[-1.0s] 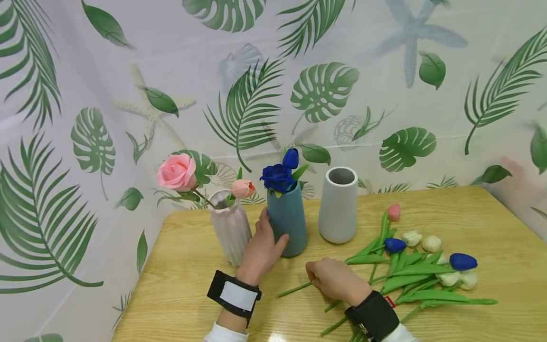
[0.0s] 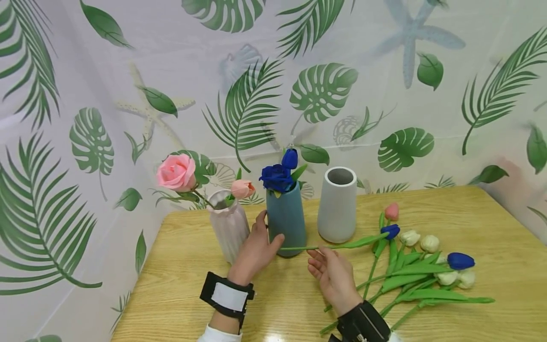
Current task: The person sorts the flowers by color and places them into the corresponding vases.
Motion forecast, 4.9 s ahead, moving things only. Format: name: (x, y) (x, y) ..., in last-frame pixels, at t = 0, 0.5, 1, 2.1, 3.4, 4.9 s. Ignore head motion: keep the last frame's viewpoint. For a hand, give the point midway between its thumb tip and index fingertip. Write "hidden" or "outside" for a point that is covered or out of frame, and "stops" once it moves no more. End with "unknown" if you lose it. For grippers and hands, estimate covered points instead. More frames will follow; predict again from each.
blue tulip: (346, 245) (348, 247) (352, 234) (364, 259) (296, 183) (296, 183)
right hand: (326, 238) (331, 239) (337, 226) (333, 217) (315, 201) (362, 272)

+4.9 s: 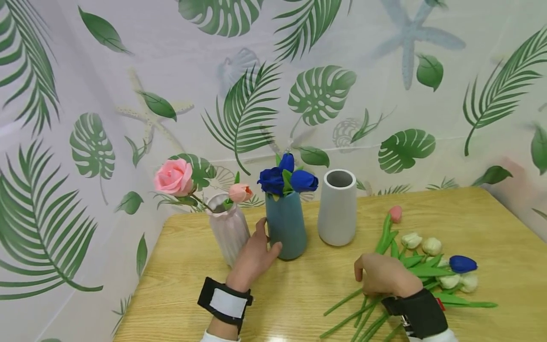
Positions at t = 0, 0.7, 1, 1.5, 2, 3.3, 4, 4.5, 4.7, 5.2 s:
blue tulip: (419, 272) (403, 245) (407, 241) (399, 237) (396, 230) (372, 196) (307, 176) stops
right hand: (363, 275) (353, 226) (378, 217) (372, 217) (356, 218) (323, 183) (313, 224) (348, 264) (356, 277) (354, 292)

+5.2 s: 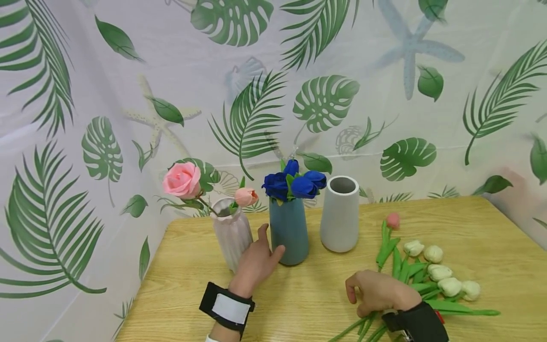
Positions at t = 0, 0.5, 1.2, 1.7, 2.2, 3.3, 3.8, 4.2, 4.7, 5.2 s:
white tulip: (414, 285) (397, 288) (378, 261) (377, 263) (361, 264) (380, 262) (425, 265) (414, 260) (377, 159) (329, 171)
left hand: (283, 230) (280, 229) (277, 229) (273, 239) (248, 251) (332, 234) (338, 217) stops
right hand: (357, 298) (348, 299) (341, 243) (356, 251) (339, 252) (362, 245) (372, 240) (375, 208) (361, 170) (366, 202)

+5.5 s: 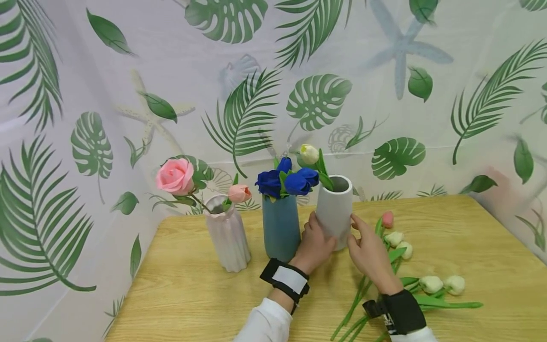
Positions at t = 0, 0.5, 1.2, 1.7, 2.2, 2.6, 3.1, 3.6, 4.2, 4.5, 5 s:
pink tulip: (376, 237) (376, 237) (370, 258) (369, 260) (363, 241) (359, 240) (354, 246) (355, 244) (333, 249) (333, 273) (289, 296)
left hand: (328, 219) (328, 227) (327, 228) (327, 229) (322, 229) (321, 230) (320, 234) (292, 248) (229, 240) (234, 232) (235, 229)
right hand: (353, 218) (357, 264) (357, 281) (353, 277) (352, 239) (349, 241) (344, 241) (348, 237) (313, 246) (289, 263) (266, 258)

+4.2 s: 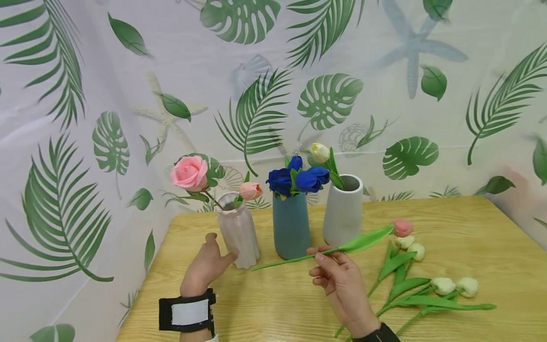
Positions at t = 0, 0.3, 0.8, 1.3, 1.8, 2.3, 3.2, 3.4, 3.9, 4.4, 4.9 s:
pink tulip: (344, 248) (344, 271) (300, 292) (254, 229) (228, 194) stops
white tulip: (385, 271) (385, 271) (385, 271) (385, 271) (385, 271) (385, 271) (385, 271) (381, 272) (355, 257) stops
left hand: (239, 238) (244, 229) (245, 227) (245, 227) (244, 226) (244, 227) (243, 230) (242, 234) (243, 240) (256, 249) (286, 261)
right hand: (323, 245) (300, 261) (278, 254) unknown

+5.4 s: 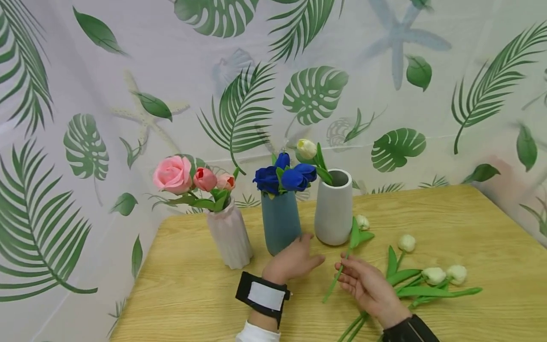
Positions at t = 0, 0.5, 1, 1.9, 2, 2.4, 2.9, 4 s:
white tulip: (349, 254) (352, 254) (378, 245) (424, 283) (419, 276) (378, 178) (326, 164) (326, 164)
left hand: (322, 237) (326, 222) (331, 220) (329, 218) (330, 218) (330, 217) (329, 217) (329, 232)
right hand: (344, 249) (345, 250) (354, 242) (374, 232) (374, 223) (361, 171) (361, 195) (366, 295)

